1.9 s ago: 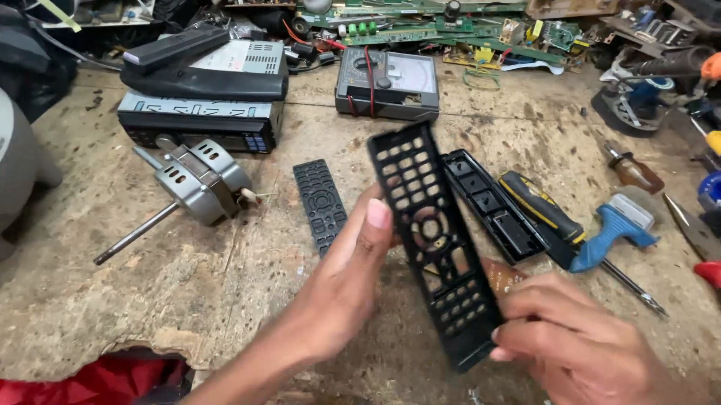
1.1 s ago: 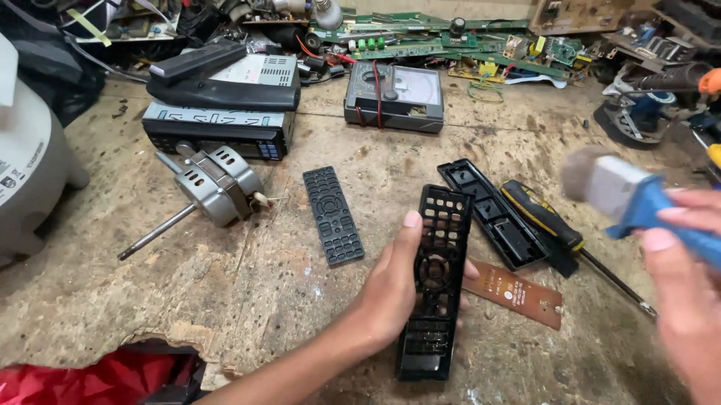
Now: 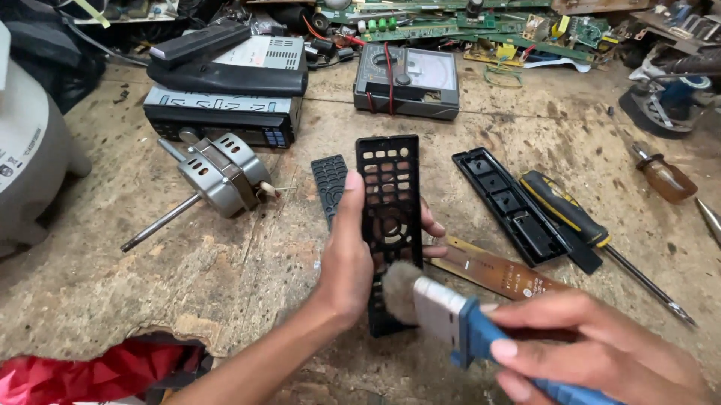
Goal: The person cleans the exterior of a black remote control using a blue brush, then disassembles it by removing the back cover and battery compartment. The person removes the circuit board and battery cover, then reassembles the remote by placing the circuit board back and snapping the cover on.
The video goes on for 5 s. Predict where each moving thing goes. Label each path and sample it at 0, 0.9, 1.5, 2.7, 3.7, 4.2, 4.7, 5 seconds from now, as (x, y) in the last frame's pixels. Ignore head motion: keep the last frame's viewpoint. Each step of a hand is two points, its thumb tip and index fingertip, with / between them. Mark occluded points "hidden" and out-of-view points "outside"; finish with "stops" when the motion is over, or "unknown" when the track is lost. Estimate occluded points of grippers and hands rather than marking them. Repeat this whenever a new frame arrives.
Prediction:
black remote front shell: (390, 234) (431, 273) (416, 261) (423, 277) (391, 239) (374, 222) (374, 228) (401, 260)
blue-handled brush: (479, 332) (546, 287) (522, 291) (490, 297) (440, 387) (475, 333) (513, 301) (542, 289)
left hand: (351, 176)/(424, 203) (416, 204)/(466, 250) (405, 192)/(466, 224) (394, 186)/(418, 205) (348, 167)/(417, 195) (322, 158)/(408, 190) (326, 157)/(406, 187) (374, 177)/(442, 197)
right hand: (490, 377)/(472, 354) (565, 301)/(564, 282) (518, 306)/(517, 299) (506, 310)/(500, 308) outside (483, 357)/(474, 345) (515, 333)/(505, 327) (548, 316)/(548, 307)

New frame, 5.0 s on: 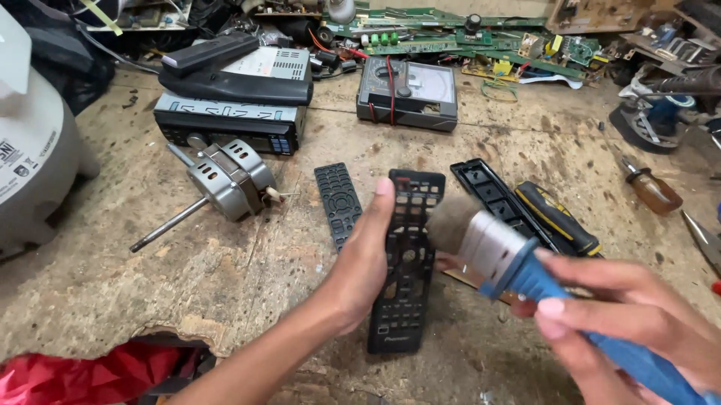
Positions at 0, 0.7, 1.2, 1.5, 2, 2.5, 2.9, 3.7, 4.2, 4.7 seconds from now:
black remote front shell: (407, 262) (405, 248) (406, 253) (406, 252) (408, 257) (425, 266) (377, 232) (346, 216) (305, 217) (268, 216)
blue-handled brush: (539, 281) (481, 331) (551, 265) (595, 256) (598, 245) (592, 254) (416, 373) (561, 296) (633, 258) (633, 258)
dark rubber keypad: (339, 202) (339, 202) (339, 202) (339, 202) (339, 202) (339, 202) (339, 202) (339, 202) (339, 202) (362, 249)
left hand: (383, 183)/(446, 203) (374, 176)/(441, 219) (382, 177)/(435, 208) (380, 177)/(435, 216) (384, 182)/(438, 221) (410, 196)/(457, 181) (335, 164)/(381, 138) (278, 140)/(336, 105) (224, 147)/(334, 169) (183, 149)/(280, 155)
right hand: (545, 314)/(545, 305) (501, 353)/(494, 346) (565, 290)/(564, 277) (607, 263)/(598, 261) (607, 256)/(601, 253) (585, 299)/(585, 284) outside unknown

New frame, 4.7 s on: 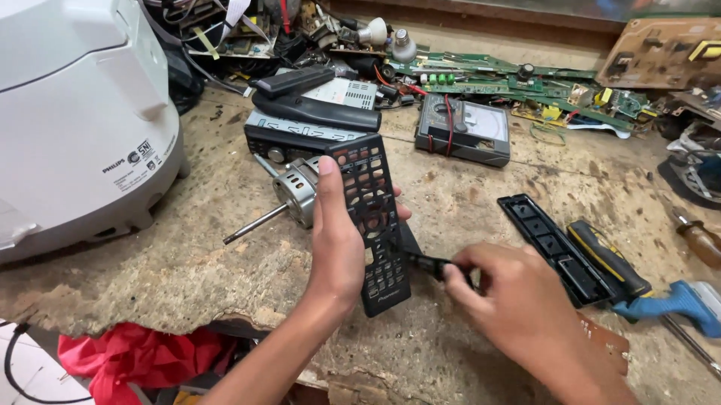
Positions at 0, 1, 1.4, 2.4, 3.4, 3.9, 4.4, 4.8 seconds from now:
black remote front shell: (373, 224) (525, 275) (569, 327) (557, 351) (551, 348) stops
dark rubber keypad: (430, 264) (542, 348) stops
left hand: (324, 162)/(383, 174) (488, 233)/(479, 181) (517, 273)/(517, 241) (489, 342)/(498, 294) (483, 331)/(491, 294) (486, 333)/(487, 297) (479, 336)/(472, 304) (477, 334)/(489, 298)
right hand: (449, 272)/(455, 278) (528, 367)/(552, 285) (597, 393)/(598, 317) outside/(581, 338) outside/(574, 341) outside/(575, 342) (574, 396)/(577, 346) (566, 400)/(579, 353)

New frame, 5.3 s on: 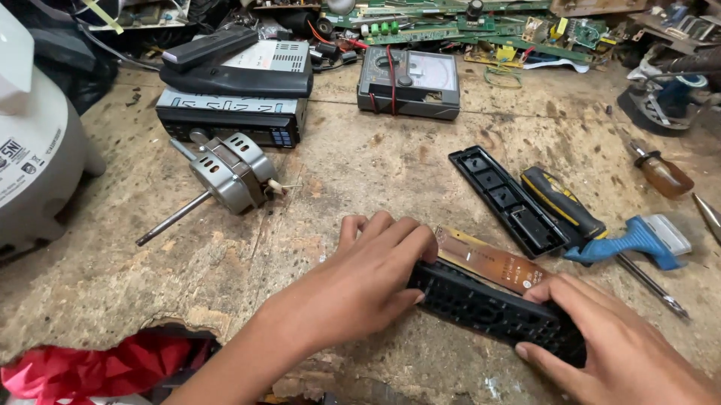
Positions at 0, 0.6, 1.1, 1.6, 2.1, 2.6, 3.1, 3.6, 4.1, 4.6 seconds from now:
black remote front shell: (496, 311) (495, 304) (502, 304) (501, 293) (509, 290) (500, 290) (501, 314) (459, 318) (467, 321) (468, 323)
dark rubber keypad: (490, 312) (491, 309) (497, 308) (498, 296) (507, 290) (508, 252) (499, 310) (460, 316) (467, 324) (470, 327)
left hand: (414, 303)/(425, 278) (413, 304)/(417, 290) (424, 282)/(424, 268) (427, 285)/(439, 243) (430, 276)/(437, 254) (432, 296)/(439, 229) (437, 355)/(468, 300) (402, 344)/(440, 312) (426, 334)/(435, 297) (446, 318)/(426, 311)
right hand: (523, 350)/(526, 306) (522, 329)/(518, 303) (529, 328)/(530, 301) (529, 330)/(533, 301) (536, 326)/(538, 297) (538, 299)/(529, 283) (544, 317)/(519, 304) (521, 354)/(513, 301) (520, 336)/(516, 318) (522, 328)/(516, 313)

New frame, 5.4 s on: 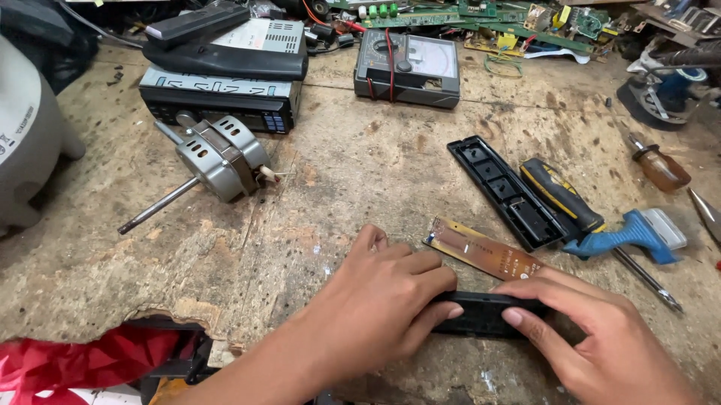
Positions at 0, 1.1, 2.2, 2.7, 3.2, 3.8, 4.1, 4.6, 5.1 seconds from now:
black remote front shell: (471, 315) (466, 305) (454, 304) (452, 304) (449, 301) (451, 298) (450, 297) (453, 297) (456, 306)
dark rubber keypad: (473, 318) (473, 307) (471, 302) (468, 300) (460, 298) (451, 300) (450, 299) (455, 298) (461, 307)
left hand: (459, 310)/(436, 304) (459, 314)/(429, 291) (455, 305)/(426, 297) (451, 305)/(425, 296) (442, 304)/(420, 300) (430, 301)/(426, 280) (430, 285)/(415, 280) (442, 286)/(414, 280) (443, 306)/(425, 295)
right hand: (511, 316)/(495, 295) (505, 315)/(488, 281) (469, 312)/(463, 281) (458, 310)/(472, 292) (460, 315)/(474, 289) (469, 312)/(487, 288) (471, 312)/(488, 286) (467, 313)/(485, 286) (469, 317)/(486, 293)

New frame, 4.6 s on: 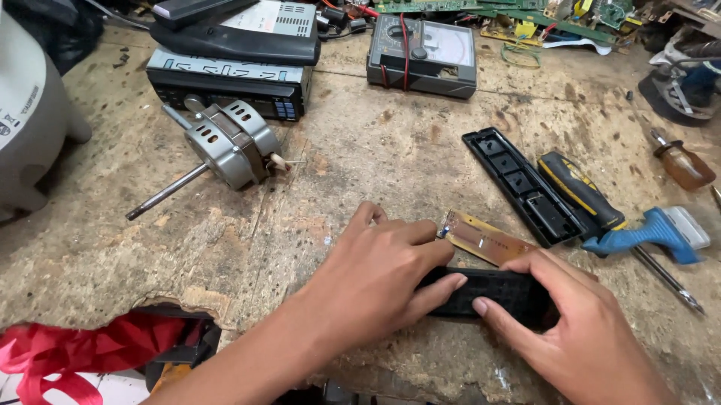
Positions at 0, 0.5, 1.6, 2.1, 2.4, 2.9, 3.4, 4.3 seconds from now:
black remote front shell: (471, 291) (475, 301) (485, 305) (482, 298) (479, 299) (476, 293) (479, 286) (466, 286)
dark rubber keypad: (473, 292) (480, 302) hidden hidden hidden (471, 295) (472, 287) (460, 286)
left hand: (462, 281)/(432, 273) (463, 301)/(444, 289) (477, 304)/(454, 302) (467, 296)/(453, 285) (458, 299)/(452, 279) (436, 278)/(430, 271) (430, 287)/(422, 267) (425, 282)/(422, 265)
right hand: (484, 308)/(503, 281) (487, 313)/(505, 289) (497, 319)/(509, 294) (491, 315)/(507, 289) (491, 317)/(509, 285) (498, 310)/(510, 277) (505, 307)/(517, 276) (473, 305)/(499, 275)

